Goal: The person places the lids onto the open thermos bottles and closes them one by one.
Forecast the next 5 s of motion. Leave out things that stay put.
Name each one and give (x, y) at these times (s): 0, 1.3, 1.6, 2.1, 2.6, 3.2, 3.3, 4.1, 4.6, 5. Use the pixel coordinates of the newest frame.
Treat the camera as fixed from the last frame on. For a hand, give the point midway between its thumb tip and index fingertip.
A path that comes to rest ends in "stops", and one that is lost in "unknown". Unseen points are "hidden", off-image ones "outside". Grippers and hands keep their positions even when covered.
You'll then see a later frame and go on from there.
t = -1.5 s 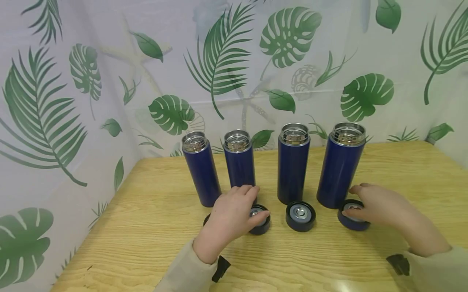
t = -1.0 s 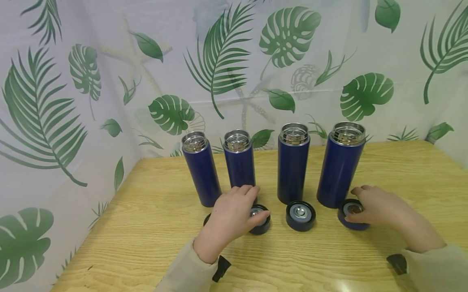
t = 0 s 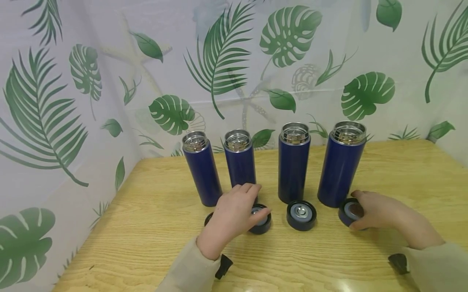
blue thermos lid: (352, 213) (357, 207) (357, 207) (357, 207) (358, 207) (358, 206) (359, 206) (363, 199) (373, 182) (386, 157)
left hand: (270, 194) (312, 172) (325, 168) (337, 160) (343, 148) (338, 150) (339, 152) (339, 158) stops
right hand: (348, 206) (354, 203) (354, 203) (354, 203) (353, 203) (354, 203) (355, 202) (360, 195) (368, 177) (382, 153)

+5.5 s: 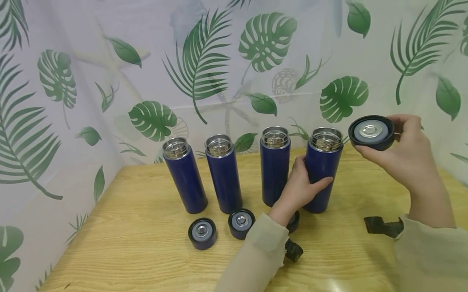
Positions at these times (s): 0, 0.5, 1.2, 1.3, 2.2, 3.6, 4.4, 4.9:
blue thermos lid: (371, 134) (368, 126) (370, 127) (370, 126) (365, 116) (339, 129) (334, 138) (332, 139)
right hand: (370, 134) (368, 128) (368, 125) (367, 125) (362, 118) (342, 125) (335, 132) (334, 133)

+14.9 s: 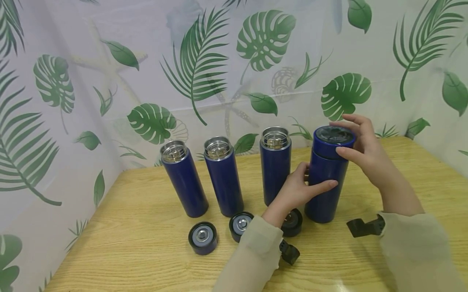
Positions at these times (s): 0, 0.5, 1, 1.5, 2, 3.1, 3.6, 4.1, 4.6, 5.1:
right hand: (337, 133) (334, 134) (336, 137) (330, 139) (338, 136) (338, 132) (339, 134) (336, 135) stops

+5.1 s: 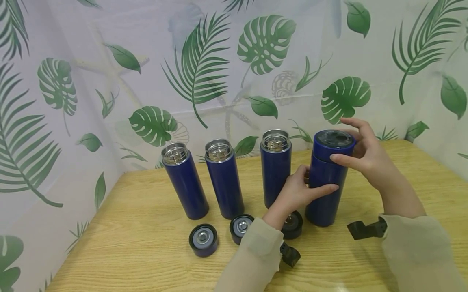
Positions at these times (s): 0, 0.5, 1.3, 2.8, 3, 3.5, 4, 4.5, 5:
blue thermos lid: (334, 144) (334, 144) (334, 144) (333, 145) (333, 144) (337, 141) (341, 135) stops
blue thermos bottle: (327, 184) (327, 184) (326, 184) (327, 185) (326, 184) (330, 180) (334, 174) stops
left hand: (324, 175) (325, 177) (324, 176) (324, 175) (324, 174) (320, 177) (314, 184) (312, 184) (307, 177)
right hand: (335, 139) (331, 141) (331, 140) (329, 145) (329, 144) (332, 143) (338, 137) (339, 135) (347, 129)

